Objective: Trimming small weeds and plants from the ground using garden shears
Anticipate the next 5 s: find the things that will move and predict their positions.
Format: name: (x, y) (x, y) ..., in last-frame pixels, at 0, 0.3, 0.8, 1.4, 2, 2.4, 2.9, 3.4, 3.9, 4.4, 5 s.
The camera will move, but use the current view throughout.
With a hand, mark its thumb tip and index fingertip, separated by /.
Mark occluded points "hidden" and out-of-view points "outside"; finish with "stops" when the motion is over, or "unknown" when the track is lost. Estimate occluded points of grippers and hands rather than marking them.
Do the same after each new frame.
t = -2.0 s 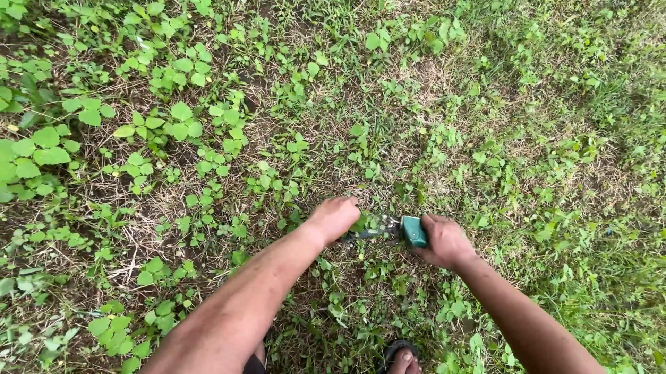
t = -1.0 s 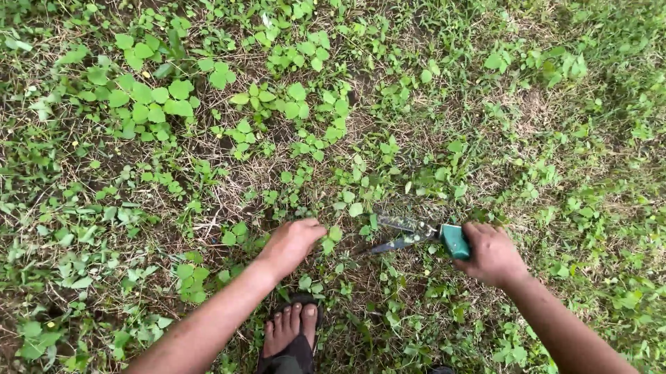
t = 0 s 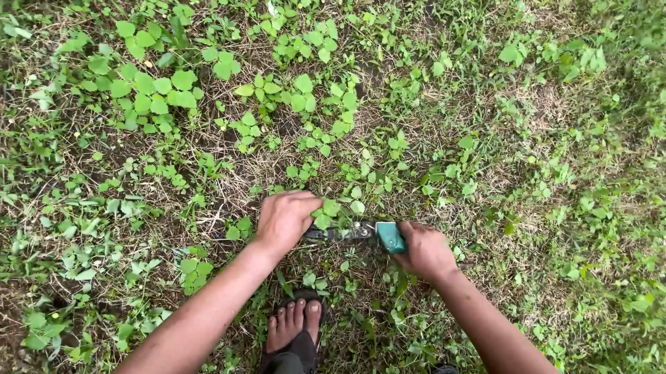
green-handled garden shears: (373, 233) (404, 243) (460, 216) (406, 194) (424, 201) (410, 194) (371, 178) (359, 171) (361, 164) (360, 158) (390, 137)
left hand: (299, 208)/(324, 205) (295, 184)/(304, 143) (370, 162)/(361, 158) (350, 180)/(361, 180) (306, 164)/(309, 146) (311, 186)/(310, 135) (306, 162)/(316, 167) (296, 144)/(293, 161) (287, 145)/(284, 162) (277, 130)/(276, 147) (277, 107)/(277, 111)
right hand: (396, 256)/(403, 239) (427, 264)/(431, 241) (474, 245)/(489, 235) (415, 224)/(430, 205) (442, 225)/(451, 217) (424, 219)/(434, 209) (381, 204)/(399, 187) (371, 194)/(383, 180) (378, 191)/(384, 168) (384, 175)/(388, 151) (420, 139)/(409, 118)

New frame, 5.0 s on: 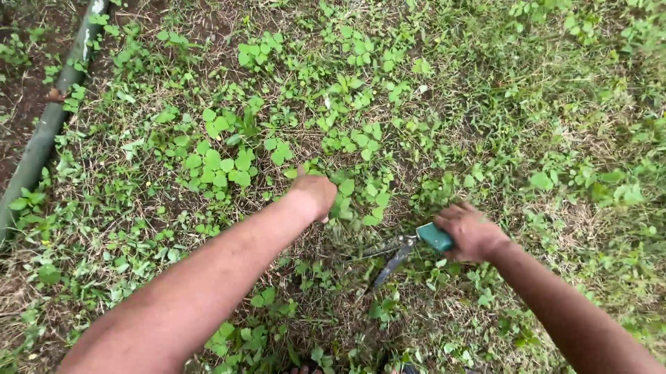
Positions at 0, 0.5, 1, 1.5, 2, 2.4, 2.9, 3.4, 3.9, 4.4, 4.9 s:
green-handled garden shears: (413, 241) (470, 224) (406, 212) (378, 205) (438, 221) (464, 251) (415, 231) (428, 229) (375, 199) (352, 194) (368, 182)
left hand: (317, 206)/(315, 207) (350, 217)/(396, 170) (368, 198)/(369, 204) (350, 178)/(356, 183) (323, 220)/(339, 176) (379, 205)/(377, 209) (350, 209)/(359, 204) (312, 206)/(322, 167) (297, 183)/(304, 190) (288, 176)/(299, 177) (277, 163)/(287, 168)
right hand: (441, 250)/(433, 227) (485, 252)/(502, 231) (412, 234)/(426, 225) (391, 226)/(403, 208) (450, 249)/(466, 239) (478, 281)/(492, 271) (432, 260)/(443, 238) (445, 258)/(457, 236) (384, 223)/(399, 208) (358, 217)/(373, 201) (379, 203)/(393, 187)

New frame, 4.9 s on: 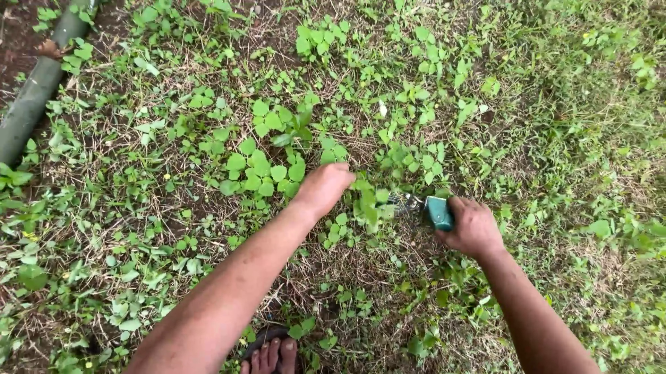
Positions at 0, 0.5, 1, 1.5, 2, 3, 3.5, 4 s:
green-handled garden shears: (421, 207) (398, 211) (469, 238) (481, 228) (419, 208) (404, 197) (382, 186) (377, 191)
left hand: (350, 183)/(354, 188) (345, 174)/(347, 190) (350, 257)/(371, 207) (369, 211)/(371, 211) (368, 192)/(372, 199) (326, 171)/(331, 184) (331, 167)/(333, 182) (358, 184)/(353, 181)
right hand: (433, 232)/(449, 216) (410, 239)/(422, 221) (488, 266)/(498, 239) (489, 259)/(510, 251) (432, 235)/(447, 226) (420, 224)/(432, 211) (399, 211)/(410, 196) (387, 215)/(398, 201)

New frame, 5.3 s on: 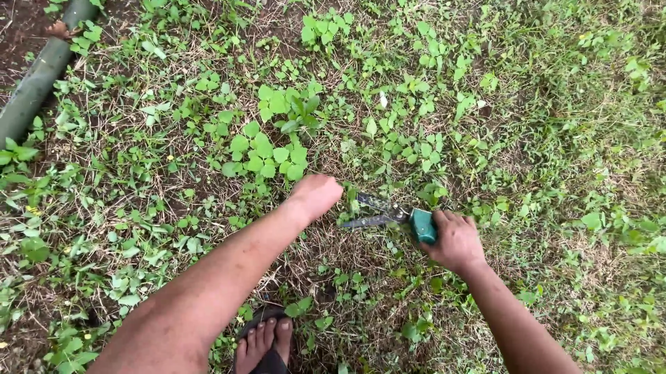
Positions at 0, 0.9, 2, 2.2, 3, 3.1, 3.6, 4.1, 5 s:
green-handled garden shears: (404, 217) (378, 216) (384, 159) (375, 156) (326, 152) (313, 153) (303, 153) (371, 154) (354, 122)
left hand: (328, 201)/(321, 207) (346, 196)/(341, 198) (281, 159)/(269, 160) (273, 138)/(274, 150) (262, 157)/(273, 168) (262, 156)/(271, 166) (254, 121)/(264, 138) (254, 139)/(241, 121) (288, 114)/(296, 122)
right hand: (417, 246)/(435, 230) (395, 241)/(403, 221) (403, 181)/(422, 160) (391, 175)/(408, 157) (340, 169)/(349, 147) (336, 170)/(343, 148) (327, 170)/(333, 150) (395, 170)/(403, 151) (367, 138)/(381, 126)

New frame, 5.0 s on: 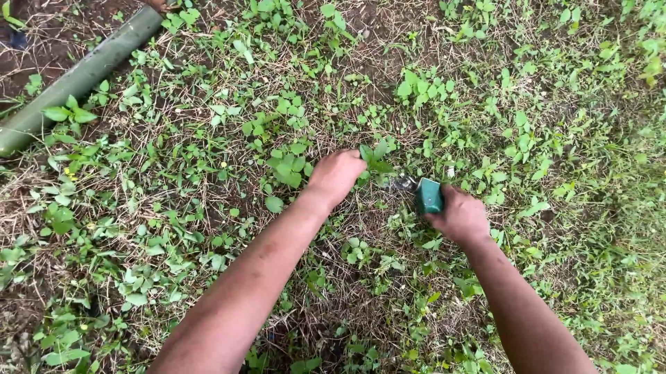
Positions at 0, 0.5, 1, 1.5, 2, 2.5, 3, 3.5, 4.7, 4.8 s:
green-handled garden shears: (415, 189) (404, 180) (397, 174) (373, 175) (437, 213) (385, 235) (364, 234) (367, 247) (448, 255) (445, 252)
left hand: (359, 170)/(362, 178) (358, 172)/(360, 179) (353, 168)/(353, 181) (353, 181)/(357, 176) (332, 206)/(325, 191) (313, 239)/(311, 239) (318, 236)/(309, 252) (321, 205)/(319, 185) (390, 236)/(389, 235) (384, 235)/(381, 239)
right hand: (423, 211)/(441, 203) (419, 205)/(434, 192) (408, 199)/(424, 186) (388, 203)/(402, 183) (452, 248)/(470, 234) (399, 260)/(414, 248) (380, 253)/(390, 241) (390, 273)/(399, 253) (472, 286)/(480, 268) (465, 281)/(476, 266)

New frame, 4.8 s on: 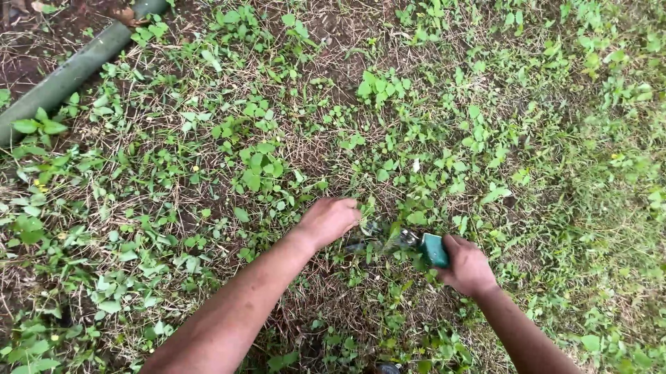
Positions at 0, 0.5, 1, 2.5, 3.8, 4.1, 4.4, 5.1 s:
green-handled garden shears: (416, 243) (385, 224) (375, 170) (333, 174) (302, 171) (308, 165) (303, 171) (318, 177)
left hand: (349, 224)/(348, 228) (334, 239)/(339, 208) (268, 210)/(271, 198) (241, 153)/(238, 167) (238, 152)/(238, 163) (243, 149)/(239, 165) (231, 143)/(233, 159) (208, 114)/(206, 110)
right hand: (436, 270)/(445, 254) (401, 250)/(412, 233) (385, 190)/(399, 179) (342, 198)/(361, 179) (322, 189)/(334, 176) (322, 182)/(334, 167) (326, 186)/(335, 172) (340, 196)/(352, 169)

